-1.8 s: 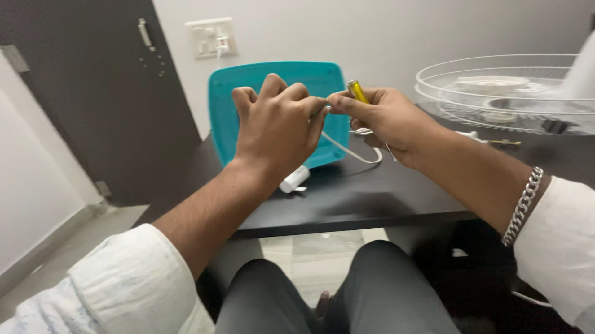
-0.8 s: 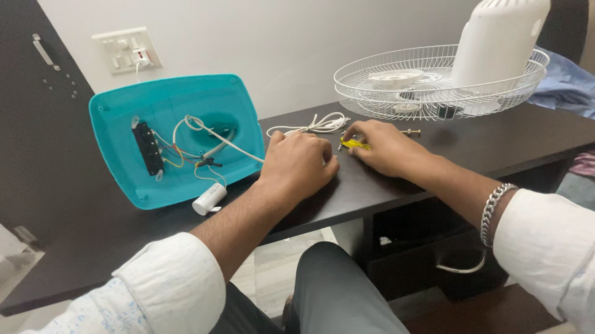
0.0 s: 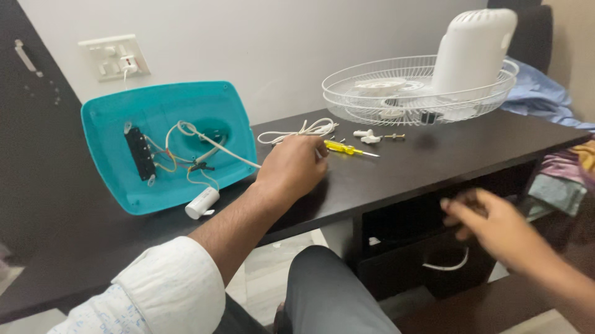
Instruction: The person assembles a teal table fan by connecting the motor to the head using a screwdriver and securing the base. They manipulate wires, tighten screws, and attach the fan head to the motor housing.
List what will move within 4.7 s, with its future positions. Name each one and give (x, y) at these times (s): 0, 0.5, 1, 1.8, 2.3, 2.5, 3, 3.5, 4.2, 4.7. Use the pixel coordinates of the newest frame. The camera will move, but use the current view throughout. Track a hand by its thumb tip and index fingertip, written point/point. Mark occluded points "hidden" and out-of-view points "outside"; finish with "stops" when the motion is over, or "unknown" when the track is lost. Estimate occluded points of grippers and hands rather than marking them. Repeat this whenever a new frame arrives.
black vented base plate: hidden hidden hidden (510, 242) (528, 256) (501, 226) (377, 188) (340, 197) stops
left hand: (322, 159)/(323, 156) (320, 150)/(316, 149) (308, 153)/(307, 151) (329, 150)/(328, 149) (404, 186)/(380, 192) (390, 186)/(381, 198) (286, 184)/(292, 187) (259, 199)/(266, 203) (251, 192)/(238, 190) (247, 191)/(245, 181)
right hand: (442, 203)/(452, 210) (435, 223)/(434, 244) (451, 227)/(449, 232) (565, 244)/(563, 254) (576, 229)/(575, 237) (553, 203)/(550, 210) (426, 115)/(431, 122) (373, 152)/(375, 145) (349, 145)/(347, 143) (355, 144)/(349, 144)

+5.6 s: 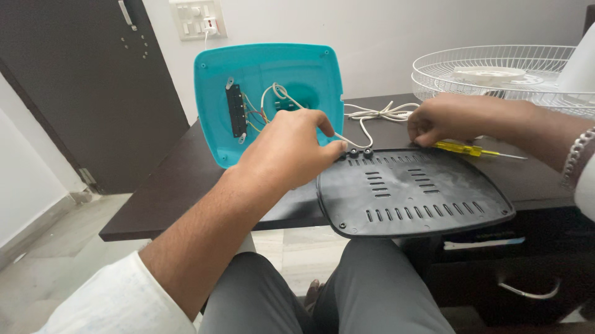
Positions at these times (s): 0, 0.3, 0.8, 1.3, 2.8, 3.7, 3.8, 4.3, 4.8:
black vented base plate: (409, 191) (409, 191) (409, 191) (409, 191) (409, 191) (413, 194) (418, 196) (485, 227) outside
small silver screw: (413, 141) (429, 151) (465, 172) (466, 171) (466, 171) (474, 184) (481, 192) (562, 222) hidden
small silver screw: (418, 125) (418, 125) (418, 125) (418, 125) (418, 125) (459, 173) (469, 177) (548, 213) hidden
small silver screw: hidden hidden (458, 168) (453, 167) (453, 167) (469, 178) (479, 183) (558, 220) hidden
left hand: (342, 146)/(327, 134) (352, 153)/(341, 151) (390, 155)/(377, 154) (412, 171)/(419, 160) (370, 153)/(365, 142) (327, 190)/(321, 160) (328, 190)/(324, 159) (385, 199)/(382, 168) (417, 168)/(409, 153)
right hand: (417, 146)/(415, 143) (421, 137)/(422, 129) (462, 167)/(454, 162) (450, 117)/(444, 109) (485, 146)/(484, 141) (497, 185)/(498, 182) (507, 192)/(510, 192) outside/(579, 250) outside

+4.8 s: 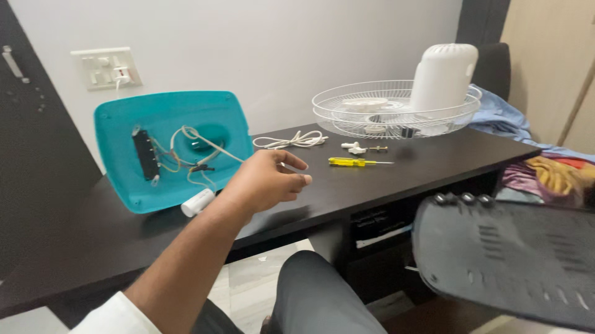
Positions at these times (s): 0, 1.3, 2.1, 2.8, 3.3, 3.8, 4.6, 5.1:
teal fan base and stand: (174, 149) (174, 149) (174, 149) (174, 149) (172, 150) (169, 149) (214, 147) (226, 146)
bundled white power cord: (294, 141) (294, 141) (294, 141) (294, 141) (291, 145) (300, 166) (289, 191) (294, 190)
left hand: (307, 182)/(303, 171) (174, 142)/(174, 143) (90, 94)/(79, 81) (103, 125)/(73, 97) (113, 167)/(90, 131) (110, 164)/(105, 136) (161, 178)/(137, 138) (126, 182)/(116, 124)
right hand: (529, 230)/(523, 239) (422, 231)/(423, 238) (416, 220)/(422, 225) (338, 158)/(348, 156) (296, 154)/(292, 135) (294, 170)/(308, 166) (265, 139)/(279, 128) (290, 201)/(297, 174)

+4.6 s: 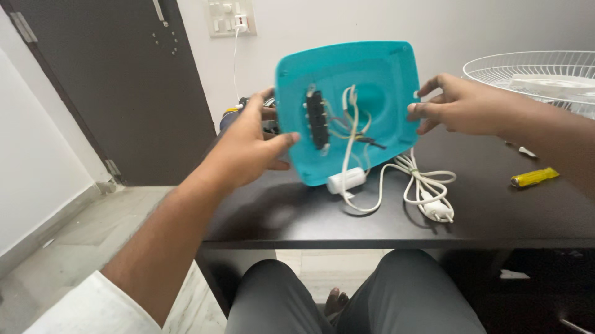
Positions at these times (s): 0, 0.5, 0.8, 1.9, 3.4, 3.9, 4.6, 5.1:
teal fan base and stand: (347, 110) (356, 111) (352, 113) (333, 111) (350, 88) (345, 88) (339, 87) (326, 85)
bundled white power cord: (418, 176) (425, 177) (445, 167) (448, 155) (461, 121) (423, 118) (433, 130) (433, 130)
metal fan motor: (253, 113) (253, 113) (264, 121) (244, 146) (255, 163) (250, 164) (248, 170) (261, 170)
left hand: (294, 137)/(275, 90) (253, 134)/(252, 74) (251, 147)/(273, 91) (267, 167)/(238, 125) (272, 131)/(268, 107) (265, 128)/(246, 104) (242, 143)/(257, 125) (245, 140)/(245, 132)
right hand: (406, 109)/(421, 98) (426, 190)/(433, 158) (437, 170)/(437, 153) (454, 160)/(466, 143) (440, 136)/(468, 111) (439, 130)/(422, 112) (387, 116)/(391, 106) (384, 116)/(401, 97)

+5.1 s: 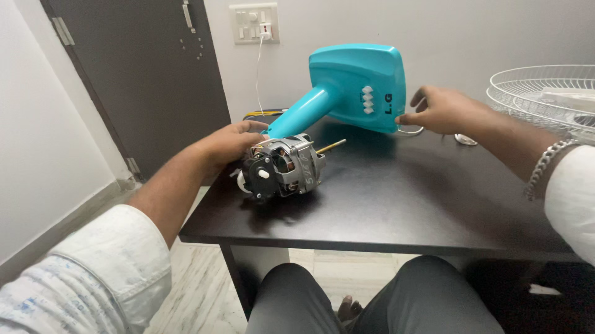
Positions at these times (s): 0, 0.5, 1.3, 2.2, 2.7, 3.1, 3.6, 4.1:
teal fan base and stand: (346, 90) (343, 90) (298, 91) (315, 91) (274, 96) (245, 106) (240, 104) (244, 102)
bundled white power cord: (460, 137) (444, 119) (327, 116) stops
metal fan motor: (283, 168) (280, 169) (285, 167) (445, 171) (462, 164) (461, 152) stops
left hand: (266, 140)/(266, 133) (273, 132)/(281, 125) (254, 141)/(256, 115) (292, 165)/(343, 121) (315, 165)/(336, 129) (321, 168)/(323, 123) (309, 180)/(321, 126) (308, 175)/(321, 124)
right hand: (402, 123)/(420, 105) (431, 148)/(444, 127) (265, 197)/(284, 130) (449, 203)/(426, 146) (466, 196)/(446, 138) (470, 170)/(444, 128) (456, 176)/(435, 133) (471, 173)/(440, 155)

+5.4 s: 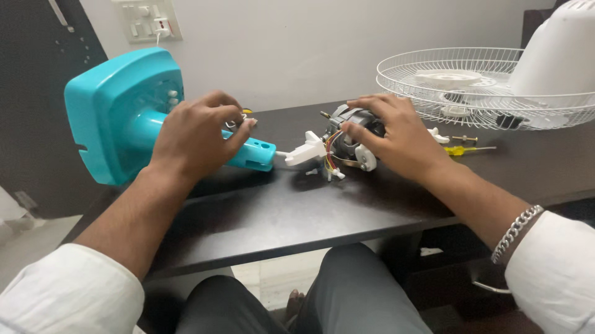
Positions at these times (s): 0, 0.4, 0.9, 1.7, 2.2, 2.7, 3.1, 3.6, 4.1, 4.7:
left hand: (254, 123)/(241, 123) (248, 119)/(235, 128) (248, 124)/(238, 129) (245, 122)/(235, 129) (235, 124)/(223, 129) (234, 124)/(221, 130) (232, 122)/(220, 130) (238, 121)/(227, 132) (243, 122)/(231, 130) (249, 136)/(234, 133)
right hand: (343, 130)/(351, 107) (355, 118)/(354, 110) (358, 119)/(358, 110) (387, 96)/(377, 106) (374, 96)/(369, 108) (371, 97)/(366, 106) (372, 101)/(368, 109) (381, 98)/(376, 111) (370, 95)/(374, 99) (277, 147)/(296, 139)

